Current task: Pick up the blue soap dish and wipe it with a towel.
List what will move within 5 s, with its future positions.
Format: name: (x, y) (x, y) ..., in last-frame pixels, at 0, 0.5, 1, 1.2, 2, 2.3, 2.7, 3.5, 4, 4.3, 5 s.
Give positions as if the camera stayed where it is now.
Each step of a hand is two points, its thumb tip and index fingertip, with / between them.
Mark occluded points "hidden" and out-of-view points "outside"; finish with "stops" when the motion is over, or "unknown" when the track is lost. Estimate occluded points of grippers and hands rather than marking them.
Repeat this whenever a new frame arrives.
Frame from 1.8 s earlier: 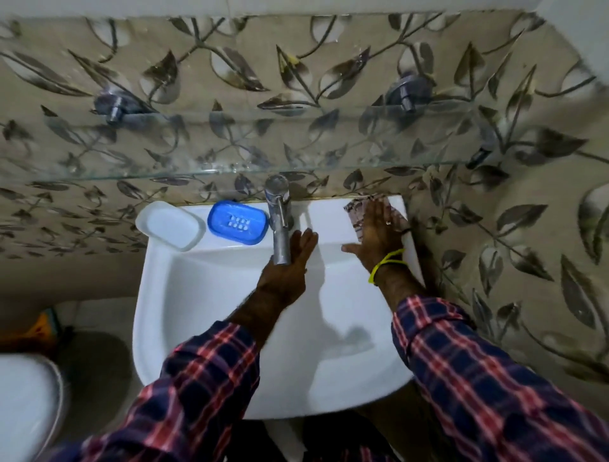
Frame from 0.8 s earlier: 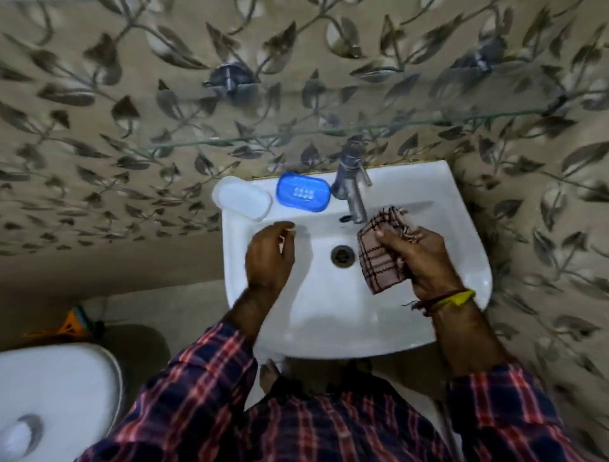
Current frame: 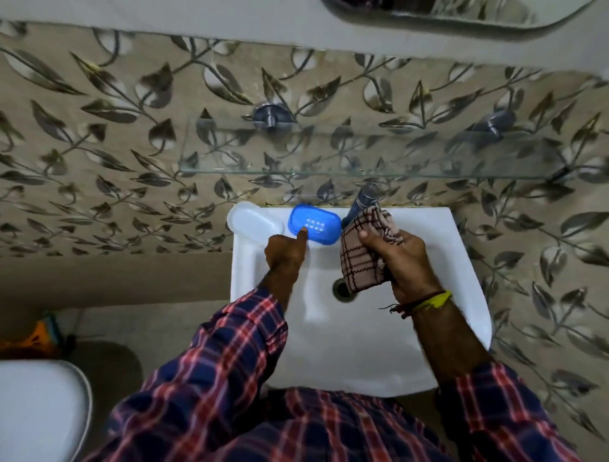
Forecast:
blue soap dish: (315, 224) (316, 223) (335, 244) (335, 259) (345, 285) (343, 274) (335, 287) (332, 280) (334, 286) (334, 280) (337, 272)
pink checked towel: (366, 248) (365, 239) (400, 248) (386, 260) (395, 265) (397, 252) (373, 263) (373, 281) (375, 274) (373, 279) (377, 308)
left hand: (306, 225)/(295, 245) (305, 223)/(304, 239) (319, 246)/(312, 238) (326, 253)/(327, 250) (338, 247)/(355, 248) (316, 237)/(355, 242) (311, 244)/(359, 248) (317, 239)/(358, 245) (324, 240)/(360, 246) (323, 237)/(356, 246) (326, 228)/(363, 252)
right hand: (360, 235)/(361, 231) (357, 228)/(358, 219) (384, 234)/(380, 233) (371, 248)/(371, 243) (381, 251)/(373, 245) (374, 245)/(382, 237) (352, 252)/(362, 238) (352, 274)/(353, 253) (357, 264)/(358, 247) (356, 274)/(356, 254) (346, 320)/(349, 289)

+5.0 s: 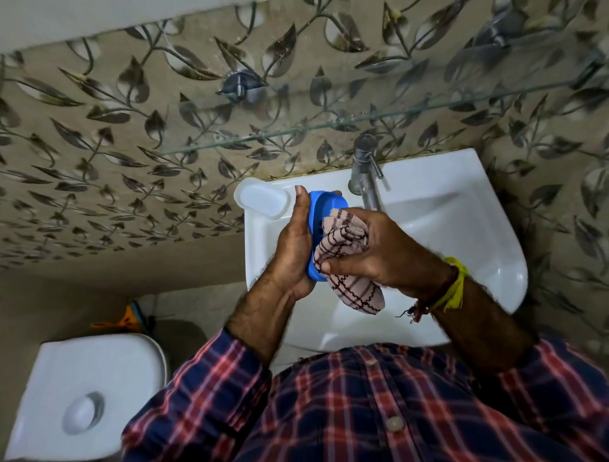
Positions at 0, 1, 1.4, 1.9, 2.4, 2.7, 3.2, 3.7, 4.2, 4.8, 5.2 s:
blue soap dish: (322, 229) (318, 231) (315, 230) (321, 224) (318, 239) (319, 242) (315, 249) (326, 225) (322, 229) (324, 243) (323, 240)
pink checked towel: (348, 255) (343, 259) (339, 260) (348, 249) (348, 251) (349, 255) (348, 265) (365, 240) (352, 244) (355, 252) (354, 263)
left hand: (301, 186)/(347, 205) (295, 187)/(340, 210) (289, 180)/(343, 208) (310, 191)/(329, 193) (299, 195)/(337, 204) (307, 193)/(342, 213) (317, 192)/(347, 223) (326, 219)/(336, 195) (310, 193)/(332, 208) (303, 201)/(344, 221) (304, 192)/(345, 213)
right hand: (321, 270)/(319, 239) (321, 269)/(323, 239) (311, 277)/(323, 242) (323, 258)/(329, 231) (322, 256)/(322, 217) (325, 267)/(326, 224) (326, 282)/(319, 233) (333, 241)/(338, 225) (330, 241)/(332, 215) (328, 259)/(337, 221) (329, 268)/(335, 233)

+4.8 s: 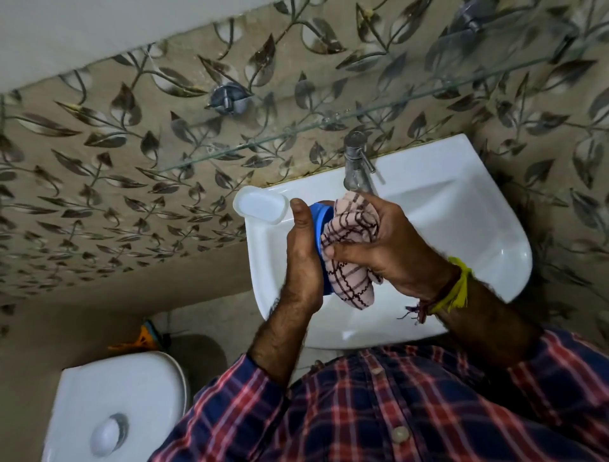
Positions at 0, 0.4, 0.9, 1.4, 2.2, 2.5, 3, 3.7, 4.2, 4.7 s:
blue soap dish: (322, 240) (320, 237) (313, 237) (317, 235) (316, 226) (312, 229) (322, 227) (316, 233) (321, 254) (342, 271)
pink checked towel: (351, 246) (352, 257) (346, 261) (350, 260) (339, 253) (335, 259) (367, 228) (346, 237) (385, 226) (356, 230)
left hand: (296, 201)/(340, 218) (295, 193)/(339, 209) (280, 186)/(332, 204) (287, 179)/(341, 203) (295, 197)/(336, 209) (291, 191)/(334, 213) (352, 246)/(317, 179) (278, 200)/(326, 189) (273, 218)/(332, 215) (296, 228)/(351, 225)
right hand: (326, 255)/(331, 218) (328, 264)/(331, 229) (323, 269)/(326, 237) (323, 273)/(330, 237) (325, 269)/(330, 234) (315, 281)/(326, 237) (336, 224)/(334, 203) (320, 246)/(334, 211) (359, 221)/(368, 216) (332, 229)/(343, 224)

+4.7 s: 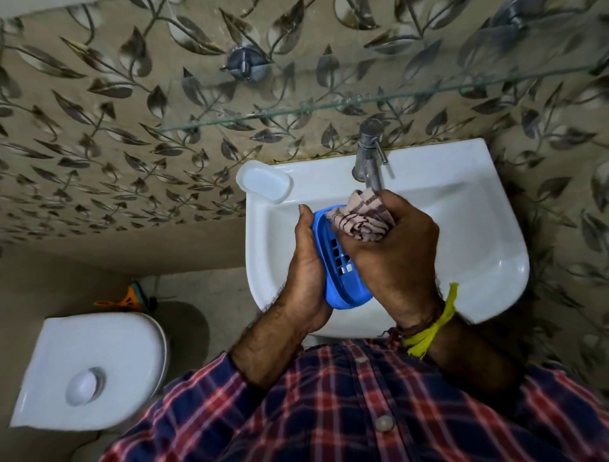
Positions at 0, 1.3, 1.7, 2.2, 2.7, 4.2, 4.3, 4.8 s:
blue soap dish: (340, 259) (331, 254) (321, 246) (318, 243) (322, 228) (312, 205) (318, 207) (317, 207)
pink checked towel: (362, 219) (348, 224) (341, 238) (344, 227) (348, 241) (349, 234) (343, 241) (372, 219)
left hand: (300, 208)/(356, 214) (293, 202)/(356, 215) (289, 200)/(354, 217) (286, 192)/(352, 210) (281, 177)/(346, 192) (273, 162)/(334, 155) (287, 167)/(340, 158) (275, 176)/(327, 154)
right hand: (337, 214)/(349, 211) (325, 232)/(344, 216) (321, 251)/(339, 231) (316, 241)/(345, 223) (327, 254)/(342, 233) (320, 247)/(345, 224) (326, 256)/(337, 230) (340, 220)/(369, 207)

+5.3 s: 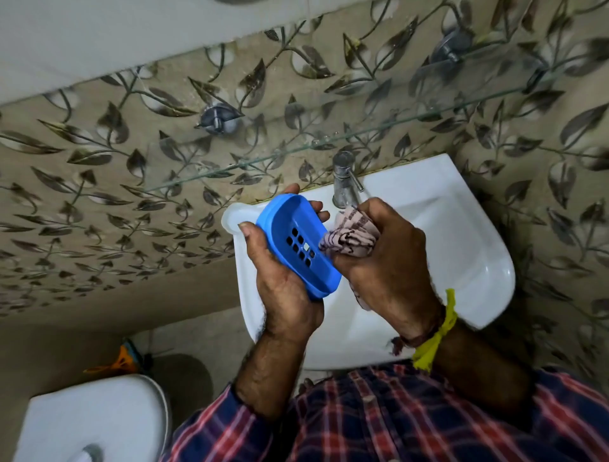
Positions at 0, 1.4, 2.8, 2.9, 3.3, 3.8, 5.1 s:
blue soap dish: (300, 246) (306, 251) (304, 262) (304, 259) (295, 262) (296, 256) (299, 259)
pink checked towel: (350, 236) (337, 217) (325, 239) (327, 237) (318, 256) (323, 241) (330, 242)
left hand: (247, 223)/(302, 192) (263, 223)/(309, 197) (264, 228)/(310, 211) (265, 228)/(309, 211) (256, 230)/(304, 210) stops
right hand: (324, 243)/(352, 233) (310, 225)/(335, 210) (305, 252)/(320, 226) (305, 243)/(323, 225) (300, 266)/(318, 242) (300, 254)/(325, 234) (304, 258)/(324, 235)

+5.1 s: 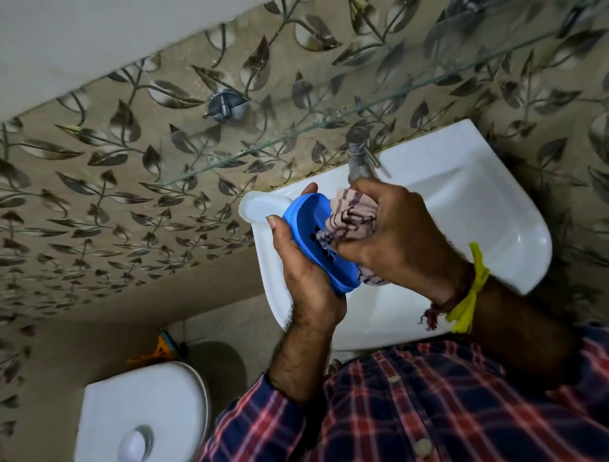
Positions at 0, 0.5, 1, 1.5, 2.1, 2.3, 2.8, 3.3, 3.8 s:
blue soap dish: (320, 242) (312, 234) (308, 237) (307, 240) (298, 242) (313, 245) (314, 226) (311, 220) (327, 229)
pink checked towel: (350, 222) (359, 229) (344, 221) (349, 231) (336, 257) (346, 263) (342, 233) (342, 224) (355, 180)
left hand: (274, 216)/(318, 192) (268, 210)/(313, 182) (259, 216)/(304, 189) (258, 216)/(306, 188) (252, 215)/(306, 190) (266, 220)/(319, 199) (266, 198)/(323, 181) (267, 196)/(317, 176) (287, 192)/(335, 178)
right hand: (324, 240)/(343, 215) (331, 248)/(353, 225) (317, 241)/(339, 220) (326, 252)/(346, 236) (326, 269)/(318, 247) (340, 264)/(334, 240) (321, 243)/(336, 218) (322, 237)/(330, 206) (324, 185)/(349, 178)

